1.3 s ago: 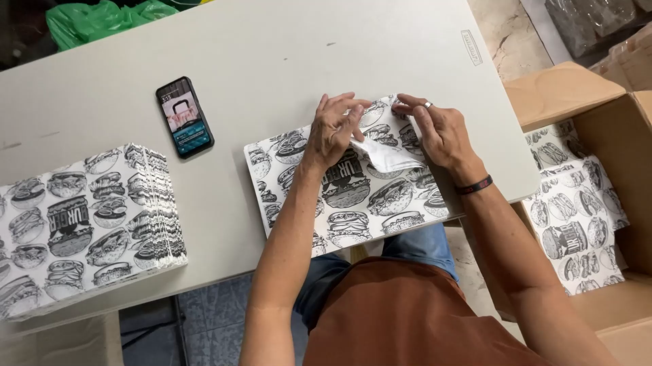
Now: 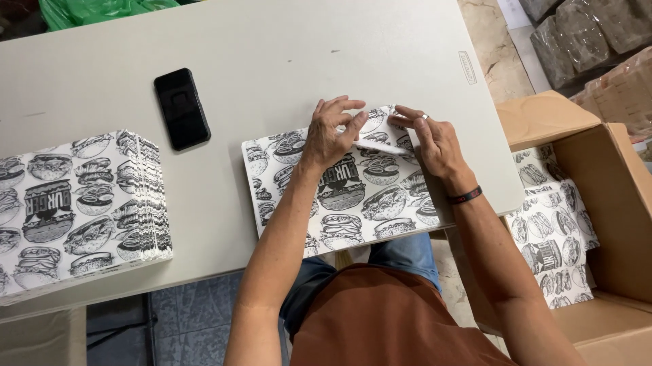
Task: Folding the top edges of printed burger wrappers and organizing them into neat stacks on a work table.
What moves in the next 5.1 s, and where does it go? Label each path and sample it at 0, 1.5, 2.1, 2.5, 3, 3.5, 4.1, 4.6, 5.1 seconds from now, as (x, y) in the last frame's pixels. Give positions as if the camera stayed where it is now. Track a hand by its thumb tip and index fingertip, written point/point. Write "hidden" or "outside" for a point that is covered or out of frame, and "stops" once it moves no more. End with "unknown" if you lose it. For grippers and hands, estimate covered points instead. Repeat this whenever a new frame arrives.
burger-print wrapper sheets: (343, 183) (341, 178) (343, 179) (343, 179) (341, 182) (338, 175) (328, 173) (327, 162) (352, 186)
left hand: (368, 112)/(356, 139) (372, 132)/(366, 127) (359, 107)/(362, 127) (354, 103)/(361, 122) (351, 104)/(359, 117) (347, 118)/(357, 105) (351, 132)/(357, 130) (342, 113)/(339, 113) (353, 122)/(365, 118)
right hand: (420, 118)/(395, 105) (402, 120)/(394, 104) (413, 114)/(391, 110) (411, 114)/(388, 110) (414, 113)/(384, 111) (329, 256)/(333, 261) (323, 232)/(324, 236) (340, 259)/(336, 254) (406, 156)/(417, 121)

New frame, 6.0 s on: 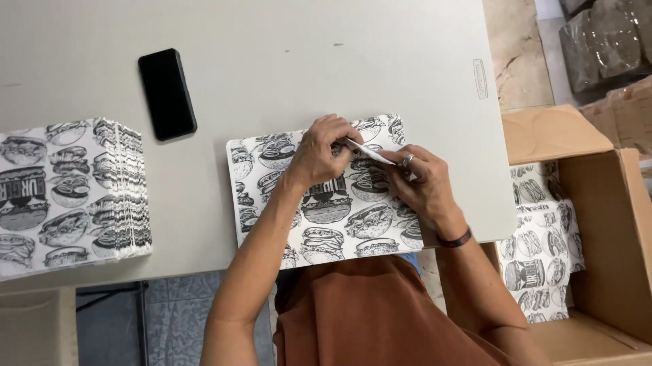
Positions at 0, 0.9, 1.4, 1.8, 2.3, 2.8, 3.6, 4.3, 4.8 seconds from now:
left hand: (349, 150)/(360, 146) (363, 143)/(360, 140) (357, 126)/(351, 152) (360, 134)/(349, 146) (355, 127)/(345, 153) (358, 133)/(348, 149) (358, 126)/(346, 151) (361, 143)/(356, 126) (360, 135)/(369, 125)
right hand: (386, 167)/(381, 153) (406, 156)/(383, 125) (416, 137)/(397, 114) (404, 155)/(381, 127) (415, 134)/(393, 113) (412, 134)/(391, 113) (412, 133)/(392, 114) (423, 135)/(409, 107) (405, 135)/(390, 122)

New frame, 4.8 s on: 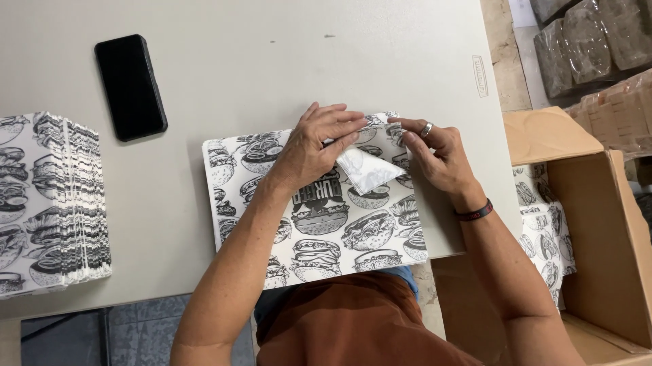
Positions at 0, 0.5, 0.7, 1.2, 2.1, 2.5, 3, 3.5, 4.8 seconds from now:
left hand: (357, 134)/(368, 123) (350, 134)/(354, 126) (349, 134)/(351, 130) (346, 151)/(349, 144) (363, 146)/(346, 151) (346, 126)/(353, 133) (350, 121)/(348, 131) (345, 122)/(340, 155) (355, 126)/(343, 148)
right hand: (408, 135)/(391, 120) (410, 133)/(395, 123) (410, 132)/(395, 123) (403, 139)/(392, 126) (393, 137)/(401, 143) (409, 130)/(399, 141) (412, 145)/(394, 142) (410, 136)/(391, 117) (415, 140)/(389, 120)

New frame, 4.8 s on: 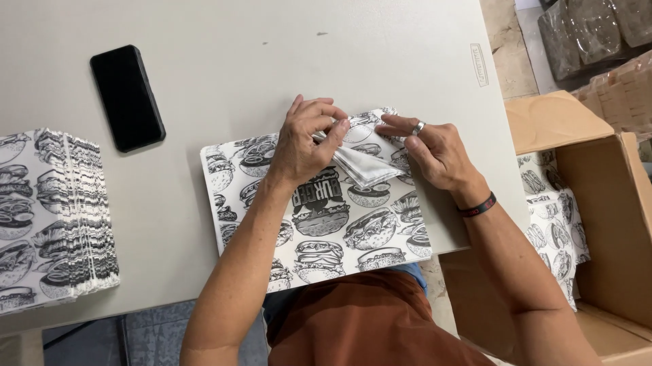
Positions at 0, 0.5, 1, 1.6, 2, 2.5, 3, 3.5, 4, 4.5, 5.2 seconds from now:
left hand: (348, 124)/(338, 146) (345, 121)/(335, 151) (347, 125)/(334, 143) (348, 126)/(335, 146) (340, 117)/(339, 127) (351, 135)/(338, 145) (348, 126)/(335, 152) (351, 135)/(335, 146) (351, 128)/(338, 150) (351, 130)/(337, 149) (354, 136)/(342, 140)
right hand: (408, 135)/(382, 116) (421, 122)/(391, 108) (419, 132)/(387, 110) (411, 122)/(382, 108) (428, 118)/(397, 102) (411, 131)/(389, 114) (425, 122)/(394, 106) (426, 127)/(390, 109) (419, 122)/(389, 111) (422, 122)/(394, 109) (396, 138)/(398, 121)

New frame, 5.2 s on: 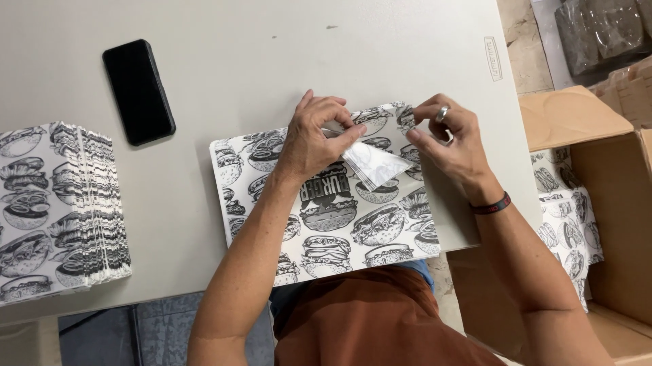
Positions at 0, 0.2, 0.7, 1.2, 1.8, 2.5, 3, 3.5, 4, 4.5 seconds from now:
left hand: (363, 130)/(350, 134) (363, 130)/(354, 120) (359, 137)/(358, 132) (362, 142)/(355, 141) (369, 140)/(372, 140) (353, 129)/(366, 125) (352, 156)/(352, 153) (361, 135)/(348, 152) (360, 134)/(348, 142) (354, 123)/(349, 147)
right hand: (406, 133)/(408, 116) (398, 132)/(402, 138) (395, 134)/(411, 144) (400, 128)/(407, 134) (401, 128)/(412, 138) (402, 170)/(390, 155) (425, 117)/(407, 94) (419, 127)/(400, 101) (461, 116)/(421, 107) (445, 117)/(424, 91)

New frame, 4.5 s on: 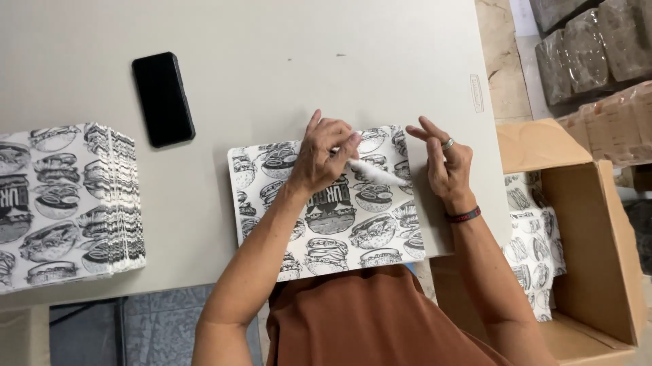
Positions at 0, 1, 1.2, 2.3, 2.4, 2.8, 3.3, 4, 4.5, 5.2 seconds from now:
left hand: (361, 139)/(354, 159) (369, 147)/(361, 133) (366, 136)/(354, 159) (365, 152)/(360, 149) (362, 151)/(363, 145) (361, 149)/(367, 143) (356, 156)/(356, 160) (365, 156)/(369, 130) (363, 160)/(360, 157) (357, 137)/(354, 164)
right hand: (437, 140)/(421, 117) (427, 142)/(407, 118) (420, 139)/(399, 121) (408, 156)/(401, 153) (410, 153)/(401, 149) (408, 148)/(399, 149) (407, 145)/(401, 150) (396, 154)/(399, 158) (411, 146)/(402, 154) (429, 147)/(406, 121)

